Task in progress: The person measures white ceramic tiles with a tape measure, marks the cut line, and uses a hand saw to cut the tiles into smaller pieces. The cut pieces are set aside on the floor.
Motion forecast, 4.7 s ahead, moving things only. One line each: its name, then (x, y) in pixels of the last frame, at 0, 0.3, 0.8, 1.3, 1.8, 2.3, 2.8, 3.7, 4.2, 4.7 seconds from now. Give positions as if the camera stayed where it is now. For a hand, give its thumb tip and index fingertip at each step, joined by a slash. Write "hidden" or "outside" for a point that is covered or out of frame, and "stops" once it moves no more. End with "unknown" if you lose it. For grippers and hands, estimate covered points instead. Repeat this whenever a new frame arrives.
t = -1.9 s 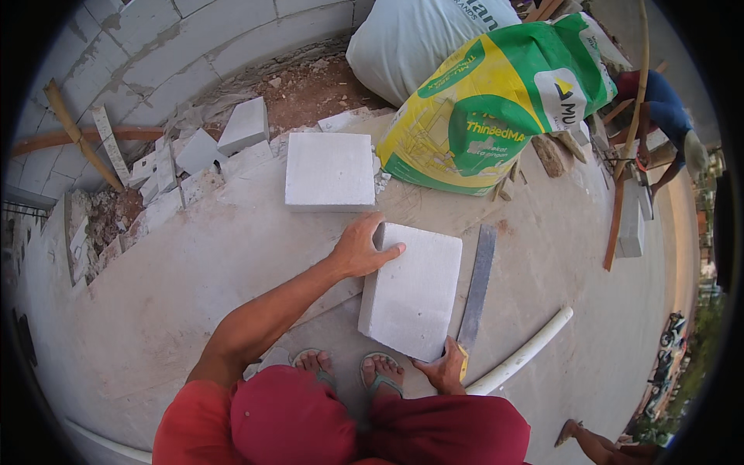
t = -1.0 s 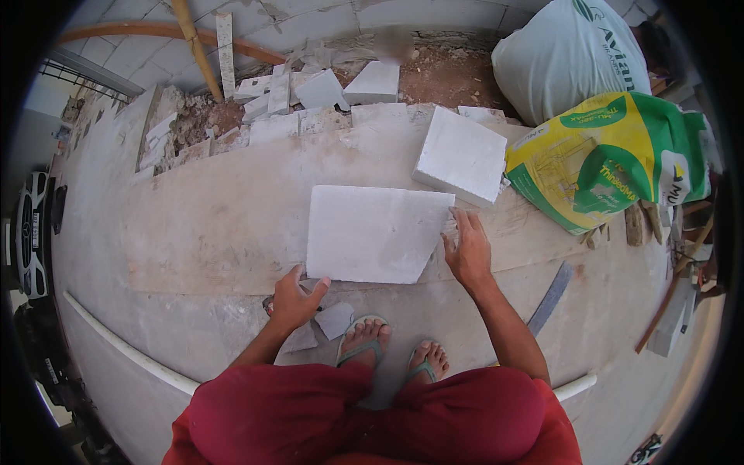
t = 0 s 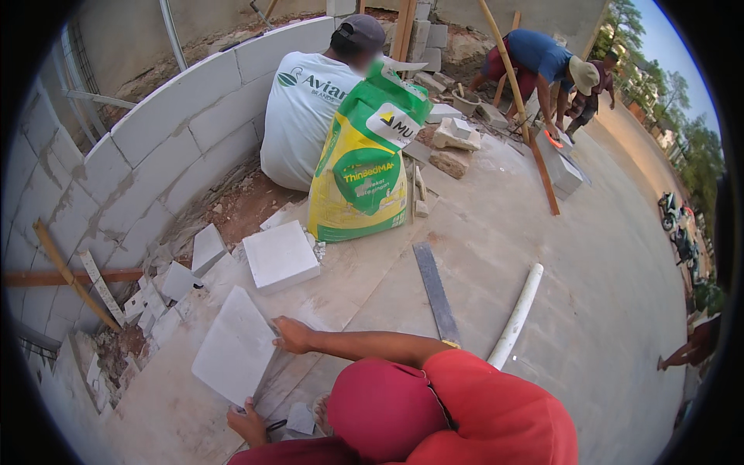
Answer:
tape measure with wrist strap: hidden hidden hidden (246, 404) (263, 386) (273, 409) (239, 422) (194, 421) (185, 394) (186, 392)
left hand: (248, 400)/(241, 409) (247, 400)/(234, 409) (252, 385)/(249, 390) (234, 392)/(257, 397) (251, 380)/(254, 362) (264, 394)/(274, 395) (236, 420)/(239, 428) (210, 404)/(212, 410) (193, 381)/(195, 388) (193, 377)/(195, 384)
right hand: (274, 345)/(271, 322) (340, 340)/(335, 321) (270, 308)/(266, 279) (277, 380)/(262, 357) (263, 372)/(271, 359) (268, 315)/(272, 317) (242, 295)/(242, 292) (275, 334)/(274, 327) (226, 317)/(224, 316) (228, 315)/(224, 315)

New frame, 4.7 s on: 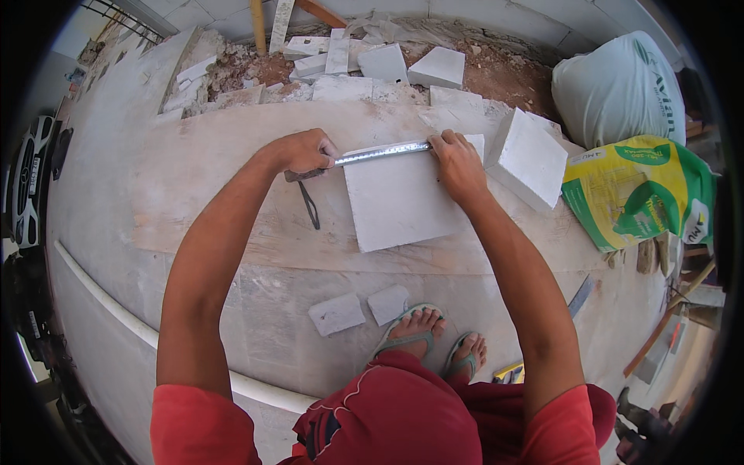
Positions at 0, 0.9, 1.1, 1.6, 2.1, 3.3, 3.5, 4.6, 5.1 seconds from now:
tape measure with wrist strap: (303, 172) (304, 172) (302, 171) (304, 169) (304, 169) (308, 188) (308, 193) (323, 241) (335, 252)
left hand: (330, 164)/(323, 172) (332, 163)/(323, 172) (331, 163)/(328, 170) (330, 163)/(328, 168) (329, 164)/(328, 168) (331, 178)/(327, 184) (331, 183)/(328, 189) (339, 226)/(335, 232) (342, 245)/(339, 247)
right hand: (440, 150)/(434, 144) (438, 150)/(434, 146) (436, 149)/(432, 145) (435, 147)/(432, 145) (431, 146)/(430, 147) (433, 159)/(435, 161) (435, 163)/(436, 166) (447, 214)/(443, 211) (451, 234)/(446, 230)

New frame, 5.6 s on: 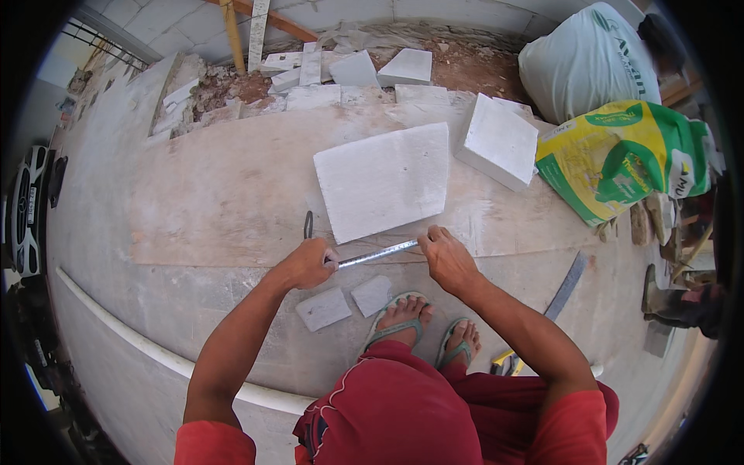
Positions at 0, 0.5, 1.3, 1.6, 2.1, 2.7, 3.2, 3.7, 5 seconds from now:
white block with a slanted edge: (385, 181) (385, 181) (385, 181) (385, 181) (385, 181) (385, 181) (385, 181) (385, 181) (399, 162)
tape measure with wrist strap: (319, 266) (334, 282) hidden hidden hidden (307, 291) hidden hidden hidden
hand saw with yellow handle: (555, 307) (555, 307) (555, 307) (570, 317) (589, 356) (466, 208) (449, 217) (446, 216) (430, 166)
left hand: (337, 267)/(330, 269) (355, 274)/(346, 262) (380, 228)/(367, 193) (398, 227)/(398, 172) (399, 214)/(397, 159) (362, 97)/(343, 92) (388, 122)/(362, 132) (390, 122)/(363, 134) (394, 138)/(374, 121)
right hand: (431, 253)/(427, 245) (448, 292)/(446, 283) (493, 361)/(500, 359) (516, 361)/(516, 361) (553, 397)/(549, 408) (481, 280)/(490, 290) (467, 283)/(470, 266) (470, 289)/(468, 273) (447, 226)/(451, 223)

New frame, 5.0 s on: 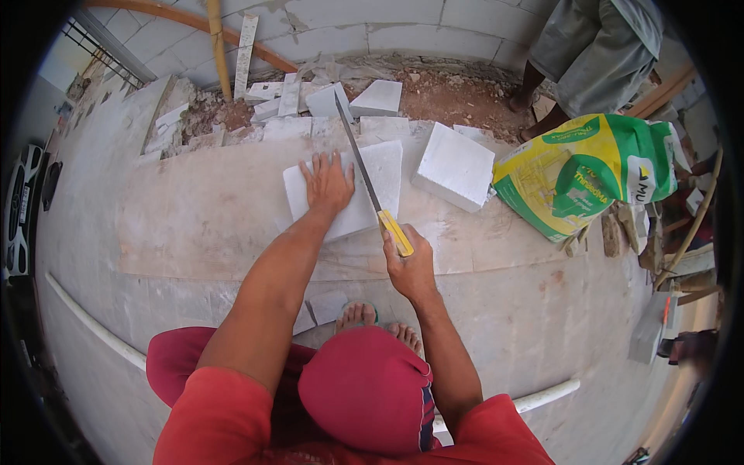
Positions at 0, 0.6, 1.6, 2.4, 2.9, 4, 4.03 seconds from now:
hand saw with yellow handle: (371, 192) (378, 229) (386, 252) (375, 215) (386, 250) (391, 250) (386, 239)
right hand: (390, 244)/(394, 242) (400, 285)/(400, 280) (407, 310)/(410, 301) (394, 276)/(397, 266) (410, 314)/(410, 303) (415, 311)/(418, 309) (413, 303)/(416, 302)

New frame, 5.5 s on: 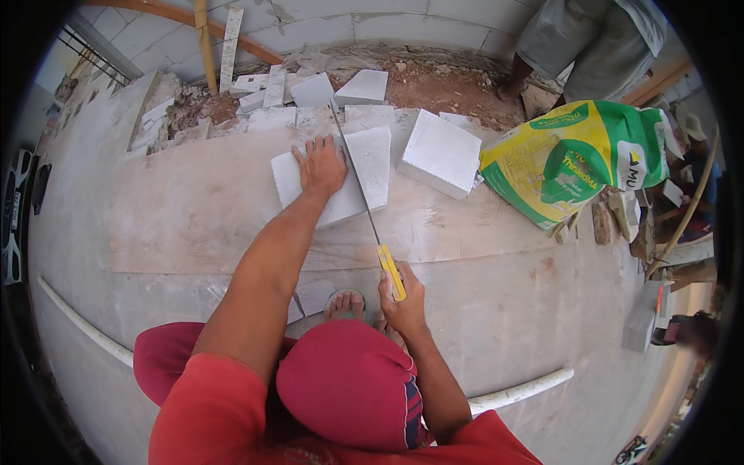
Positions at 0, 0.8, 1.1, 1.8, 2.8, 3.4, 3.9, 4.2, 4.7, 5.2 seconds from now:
hand saw with yellow handle: (369, 214) (375, 220) (381, 237) (370, 206) (365, 195) (371, 218) (374, 228) (373, 214) (370, 201) (370, 199)
right hand: (383, 279)/(387, 268) (403, 293)/(407, 288) (406, 308)/(410, 303) (394, 268)/(398, 267) (388, 247)/(394, 249) (390, 279)/(395, 279) (396, 289)/(400, 287) (397, 273)/(403, 275) (392, 253)/(396, 257) (392, 259)/(399, 260)

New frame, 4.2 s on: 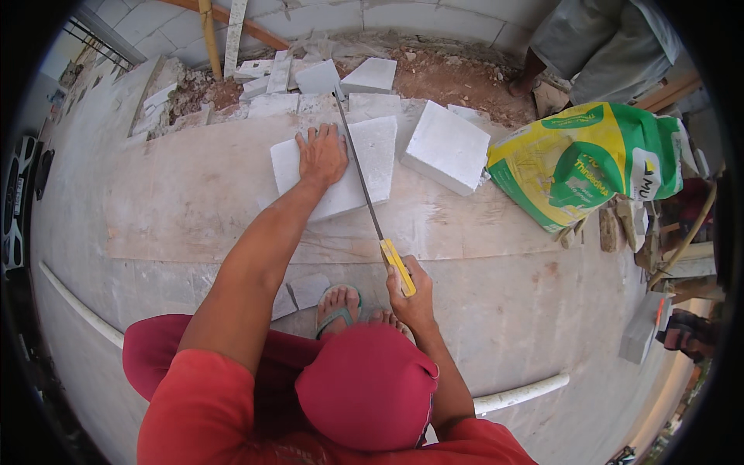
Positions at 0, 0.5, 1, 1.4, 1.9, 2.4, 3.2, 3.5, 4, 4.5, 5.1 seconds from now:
hand saw with yellow handle: (371, 208) (367, 194) (368, 193) (378, 224) (373, 208) (371, 198) (387, 260) (369, 204) (375, 222) (377, 235) (387, 260)
right hand: (393, 271)/(399, 273) (389, 250)/(393, 254) (389, 256)/(396, 257) (400, 292)/(406, 289) (395, 271)/(401, 271) (390, 259)/(397, 260) (410, 327)/(415, 328) (386, 267)/(391, 266) (390, 287)/(397, 287) (395, 305)/(402, 303) (405, 327)/(412, 324)

